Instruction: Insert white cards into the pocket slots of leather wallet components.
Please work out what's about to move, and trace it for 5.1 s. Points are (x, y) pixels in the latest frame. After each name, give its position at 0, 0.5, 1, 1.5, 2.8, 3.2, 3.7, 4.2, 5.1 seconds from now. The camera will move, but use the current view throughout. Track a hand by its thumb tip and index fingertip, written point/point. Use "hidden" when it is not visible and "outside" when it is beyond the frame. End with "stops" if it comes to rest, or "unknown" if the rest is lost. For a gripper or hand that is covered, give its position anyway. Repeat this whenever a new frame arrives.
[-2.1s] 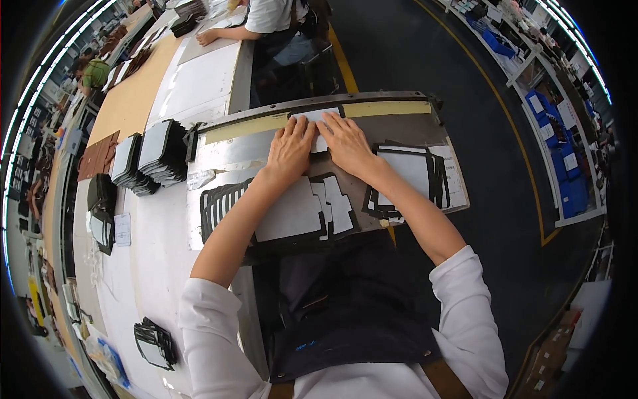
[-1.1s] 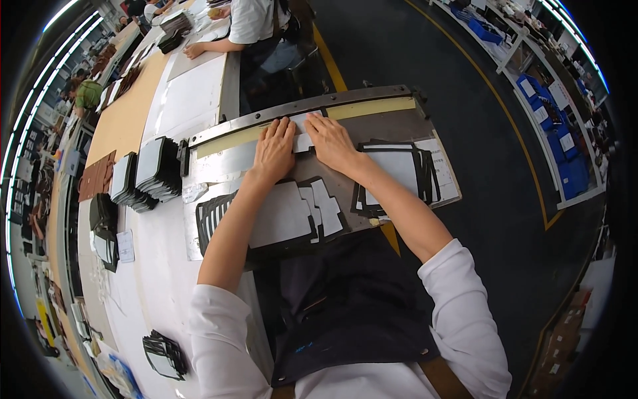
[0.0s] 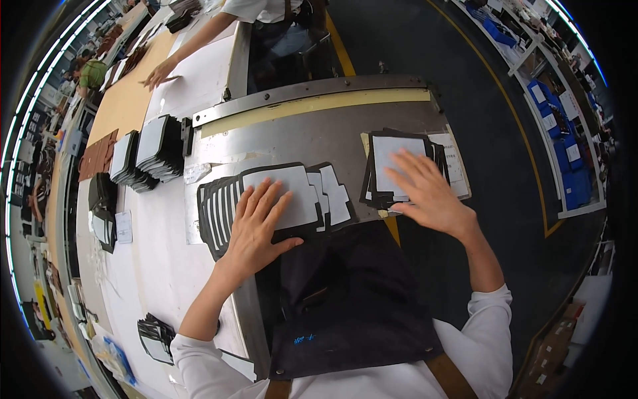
black leather panel with white card: (284, 197) (282, 196) (305, 107) (316, 118) (312, 117) (311, 118) (310, 120) (386, 159) (403, 168)
black leather panel with white card: hidden hidden (280, 203) (280, 203) (280, 203) (280, 203) (280, 203) (280, 203) (271, 180)
left hand: (298, 240)/(291, 193) (298, 238)/(288, 196) (286, 150)/(261, 98) (296, 141)/(312, 112) (294, 136)/(304, 107) (290, 136)/(303, 107) (291, 141)/(301, 115) (289, 236)/(281, 188) (247, 215)/(252, 192)
right hand: (398, 201)/(388, 168) (319, 202)/(306, 199) (325, 111)/(321, 103) (332, 135)/(323, 114) (325, 122)/(321, 108) (325, 122)/(320, 105) (328, 124)/(320, 112) (406, 165)/(397, 141) (289, 171)/(283, 171)

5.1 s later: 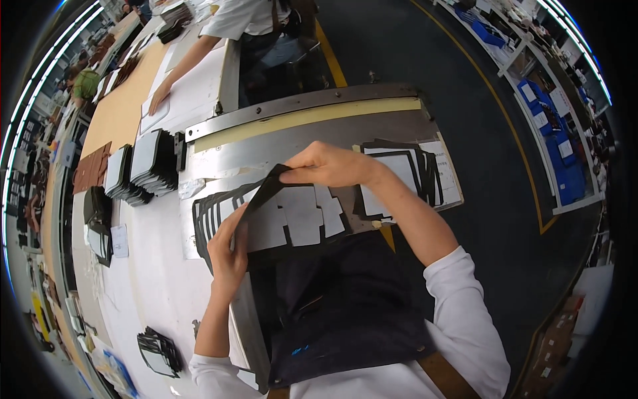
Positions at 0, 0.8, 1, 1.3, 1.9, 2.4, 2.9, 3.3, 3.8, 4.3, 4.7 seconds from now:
black leather panel with white card: (263, 195) (309, 123) (306, 125) (308, 121) (310, 125) (310, 124) (311, 127) (306, 127) (381, 168) (392, 176) (392, 176)
black leather panel with white card: hidden (281, 217) (281, 217) (281, 217) (281, 217) (281, 217) (281, 217) (281, 217) (281, 217) (277, 160) (314, 121)
left hand: (241, 229)/(245, 207) (293, 184)/(285, 136) (304, 159)/(301, 119) (301, 149)/(303, 117) (297, 146)/(304, 118) (299, 144)/(304, 116) (296, 147)/(307, 122) (293, 154)/(298, 128) (275, 256)/(263, 214) (254, 233)/(234, 202) (285, 162)/(265, 124)
right hand: (281, 186)/(275, 185) (306, 145)/(302, 135) (312, 149)/(305, 135) (322, 142)/(313, 121) (322, 138)/(314, 120) (321, 134)/(315, 117) (321, 137)/(317, 122) (318, 136)/(315, 120) (399, 175)/(388, 152) (298, 155)/(302, 157) (325, 136)/(317, 126)

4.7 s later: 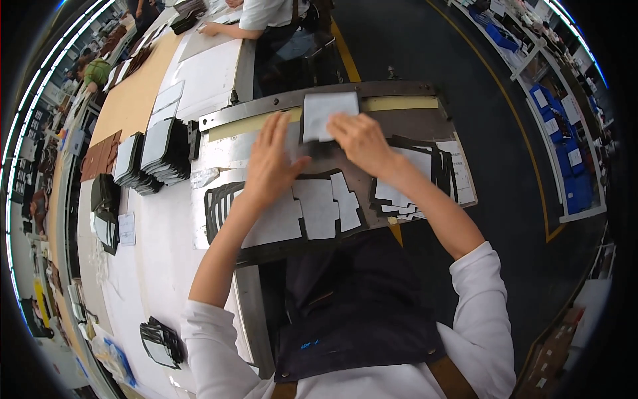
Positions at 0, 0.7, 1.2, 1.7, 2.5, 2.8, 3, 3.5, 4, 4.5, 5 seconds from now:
black leather panel with white card: (330, 116) (318, 124) (322, 121) (318, 122) (319, 125) (320, 127) (318, 126) (387, 145) (404, 176) stops
black leather panel with white card: (270, 216) (270, 216) (270, 216) (270, 216) (270, 216) (270, 216) (270, 216) (270, 216) (266, 209) (282, 133) (320, 121)
left hand: (299, 155)/(281, 116) (301, 142)/(313, 113) (301, 135)/(314, 109) (300, 130)/(307, 111) (298, 145)/(308, 117) (300, 145)/(309, 118) (302, 147)/(308, 120) (287, 250)/(268, 201) (277, 241)/(271, 211) (251, 218)/(247, 196) (304, 145)/(313, 113)
right hand: (341, 131)/(333, 120) (330, 132)/(326, 115) (335, 126)/(332, 113) (333, 127)/(331, 112) (341, 133)/(332, 118) (342, 133)/(332, 116) (339, 133)/(331, 117) (411, 159)/(402, 132) (301, 221)/(280, 208) (307, 110)/(324, 124) (326, 148)/(324, 133)

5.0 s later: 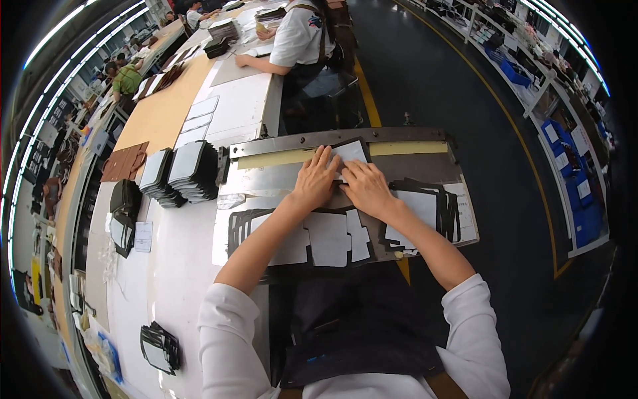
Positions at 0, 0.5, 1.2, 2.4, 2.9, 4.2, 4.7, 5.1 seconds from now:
black leather panel with white card: (344, 161) (344, 166) (347, 162) (415, 213) (421, 212) stops
black leather panel with white card: (282, 240) (282, 240) (282, 240) (282, 240) (280, 236) (346, 166) stops
left hand: (328, 182)/(338, 153) (320, 178)/(338, 158) (328, 181)/(341, 153) (299, 273)/(288, 228) (297, 272)/(286, 247) (327, 184)/(340, 163) (329, 178)/(343, 153) (336, 183)/(341, 154)
right hand: (347, 186)/(346, 172) (359, 182)/(352, 164) (361, 173)/(356, 155) (422, 235)/(416, 209) (311, 254)/(296, 247) (367, 176)/(355, 155) (363, 171)/(355, 153) (362, 172)/(355, 154)

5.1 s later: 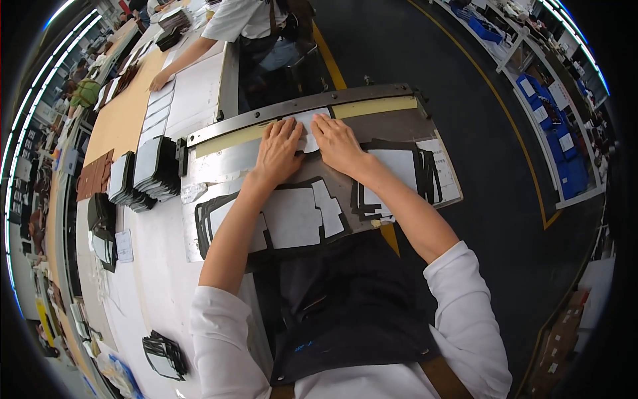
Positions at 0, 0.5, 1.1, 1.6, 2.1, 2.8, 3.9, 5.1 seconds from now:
black leather panel with white card: (308, 131) (308, 134) (387, 177) (393, 175) (393, 175) (393, 175) (393, 175) hidden
black leather panel with white card: (239, 224) (239, 224) (239, 224) (229, 223) (311, 128) (310, 133) (311, 132) (397, 170)
left hand: (300, 154)/(300, 123) (298, 158)/(299, 128) (265, 260)/(239, 221) (252, 245)/(224, 223) (299, 176)/(280, 134) (296, 156)/(305, 130) (297, 153)/(305, 125) (249, 255)/(234, 232)
right hand: (325, 139)/(315, 121) (323, 143)/(316, 128) (394, 193)/(383, 166) (251, 215)/(236, 208) (315, 145)/(311, 139) (325, 144)/(314, 125) (323, 143)/(320, 125) (257, 231)/(235, 220)

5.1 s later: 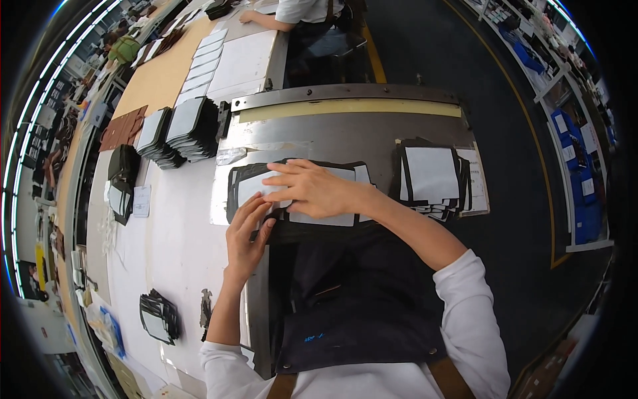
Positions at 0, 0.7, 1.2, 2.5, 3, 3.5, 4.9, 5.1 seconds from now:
black leather panel with white card: (263, 190) (356, 117) (355, 117) (357, 117) (352, 118) (435, 173) stops
black leather panel with white card: (323, 199) (323, 199) (323, 199) (323, 199) (323, 199) (323, 199) (331, 156) (336, 99)
left hand: (277, 227)/(266, 201) (349, 148)/(354, 113) (332, 133)/(348, 111) (336, 134)/(349, 113) (339, 160)/(341, 127) (324, 229)/(321, 191) (315, 177)/(313, 158) (316, 109)/(314, 91)
right hand: (290, 204)/(271, 189) (366, 140)/(358, 129) (371, 130)/(364, 111) (365, 136)/(364, 113) (361, 135)/(364, 110) (432, 194)/(427, 162) (344, 154)/(339, 149) (360, 109)/(355, 105)

